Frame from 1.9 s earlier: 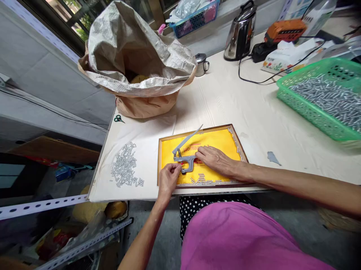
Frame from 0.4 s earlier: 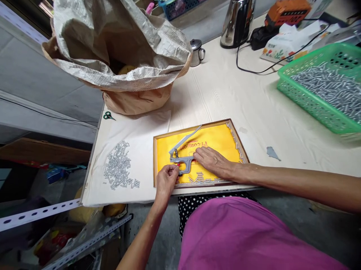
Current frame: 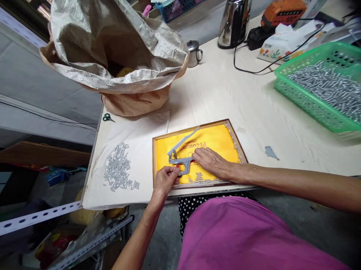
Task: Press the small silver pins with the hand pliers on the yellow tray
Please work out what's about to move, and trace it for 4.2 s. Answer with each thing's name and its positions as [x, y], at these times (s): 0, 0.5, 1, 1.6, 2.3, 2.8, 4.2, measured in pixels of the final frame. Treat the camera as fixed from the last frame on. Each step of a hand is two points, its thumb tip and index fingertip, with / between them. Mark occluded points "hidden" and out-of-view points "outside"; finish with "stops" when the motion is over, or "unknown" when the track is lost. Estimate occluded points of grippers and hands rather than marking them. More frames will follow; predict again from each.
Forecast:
silver hand pliers: [182, 159] [183, 159] [183, 159] [188, 159] [193, 160] [200, 146] [188, 154]
left hand: [183, 168]/[178, 171] [182, 168]/[178, 172] [180, 167]/[177, 172] [189, 160]/[187, 144] [194, 165]/[195, 148] [156, 165]/[157, 161] [163, 160]/[161, 162]
right hand: [198, 160]/[194, 162] [191, 162]/[187, 150] [190, 161]/[185, 141] [192, 153]/[185, 147] [195, 163]/[193, 145] [217, 129]/[219, 131] [198, 136]/[199, 135]

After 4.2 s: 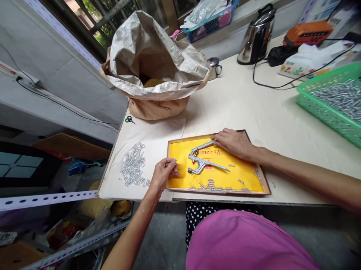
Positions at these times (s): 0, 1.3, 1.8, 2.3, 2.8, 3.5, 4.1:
silver hand pliers: [201, 159] [191, 156] [191, 156] [193, 156] [193, 157] [197, 156] [206, 162]
small silver pin: [176, 164] [185, 164] [187, 166] [187, 166] hidden hidden hidden
left hand: [179, 161]/[175, 162] [188, 163]/[185, 166] [191, 164]/[186, 168] [188, 165]/[187, 168] [190, 165]/[181, 151] [197, 158]/[194, 157] [210, 172]/[208, 170]
right hand: [213, 143]/[214, 142] [203, 156]/[204, 160] [202, 155]/[203, 158] [202, 158]/[193, 137] [201, 154]/[198, 144] [203, 154]/[202, 156] [206, 148]/[206, 150]

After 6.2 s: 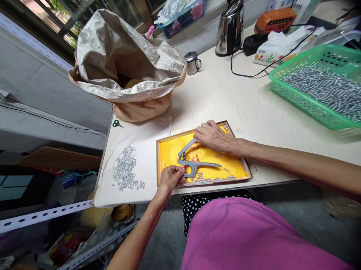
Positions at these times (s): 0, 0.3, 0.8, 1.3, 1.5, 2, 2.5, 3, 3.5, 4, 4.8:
silver hand pliers: [193, 161] [193, 161] [193, 164] [193, 166] [193, 166] [193, 167] [193, 167] [193, 168] [192, 167] [193, 167] [199, 153]
left hand: [189, 168]/[184, 172] [189, 169]/[184, 172] [187, 173]/[184, 175] [188, 173]/[184, 176] [188, 174]/[184, 176] [186, 174]/[184, 177] [188, 174]/[184, 177] [188, 174]/[185, 177] [185, 173]/[184, 178] [192, 167]/[189, 149] [199, 158]/[203, 150]
right hand: [194, 141]/[199, 140] [194, 140]/[198, 140] [193, 154]/[194, 144] [201, 173]/[192, 144] [202, 172]/[193, 145] [204, 172]/[193, 148] [205, 172]/[195, 146] [200, 174]/[193, 147] [205, 169]/[197, 148] [197, 164]/[188, 151] [205, 150]/[207, 140]

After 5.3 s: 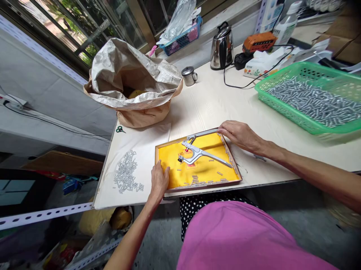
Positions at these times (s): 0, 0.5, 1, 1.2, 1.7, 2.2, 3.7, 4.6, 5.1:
silver hand pliers: [198, 149] [200, 149] [193, 157] [186, 163] [180, 164] stops
small silver pin: hidden hidden hidden hidden [154, 177] [169, 168] [175, 172] [175, 173] hidden
left hand: [167, 166]/[162, 158] [190, 166]/[190, 159] [137, 188]/[143, 184] [141, 190]/[145, 188] [153, 179]/[154, 180] [167, 169]/[170, 171] [176, 172]/[174, 173] [176, 172]/[175, 175] [177, 165]/[176, 150]
right hand: [218, 131]/[219, 134] [223, 133]/[223, 137] [212, 141]/[213, 142] [202, 145]/[205, 146] [191, 145]/[194, 145] [184, 145]/[190, 144] [183, 167]/[184, 146] [192, 164]/[181, 148] [181, 161]/[170, 154]

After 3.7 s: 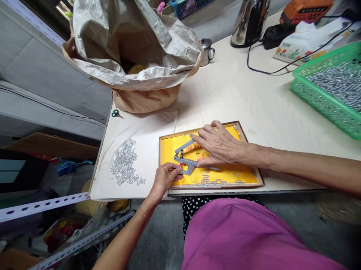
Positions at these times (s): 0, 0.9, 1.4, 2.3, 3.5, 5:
silver hand pliers: [190, 160] [190, 161] [187, 162] [198, 160] [201, 153] [192, 159]
small silver pin: hidden hidden hidden hidden [138, 149] [187, 169]
left hand: [183, 167]/[180, 169] [183, 168]/[181, 170] [185, 160]/[186, 144] [208, 147]/[198, 148] [140, 149]/[142, 150] [187, 169]/[187, 171]
right hand: [195, 165]/[195, 139] [203, 161]/[192, 142] [192, 158]/[179, 148] [215, 155]/[207, 154] [225, 153]/[222, 155] [212, 158]/[211, 160]

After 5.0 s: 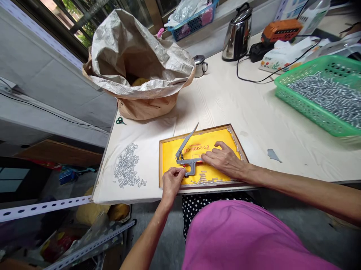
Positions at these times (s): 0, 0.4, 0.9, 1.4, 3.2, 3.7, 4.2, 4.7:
silver hand pliers: [190, 160] [190, 161] [191, 162] [190, 162] hidden [207, 157] [197, 158] [193, 157]
small silver pin: hidden hidden hidden hidden hidden hidden [146, 144] [187, 167]
left hand: [185, 169]/[185, 172] [187, 170]/[185, 175] [187, 171]/[185, 176] [185, 171]/[183, 176] [159, 133]/[161, 132] [136, 148]/[137, 148] [147, 145]/[149, 145] [188, 165]/[187, 167]
right hand: [207, 157]/[207, 160] [201, 159]/[203, 156] [200, 164]/[189, 145] [198, 163]/[191, 146] unknown

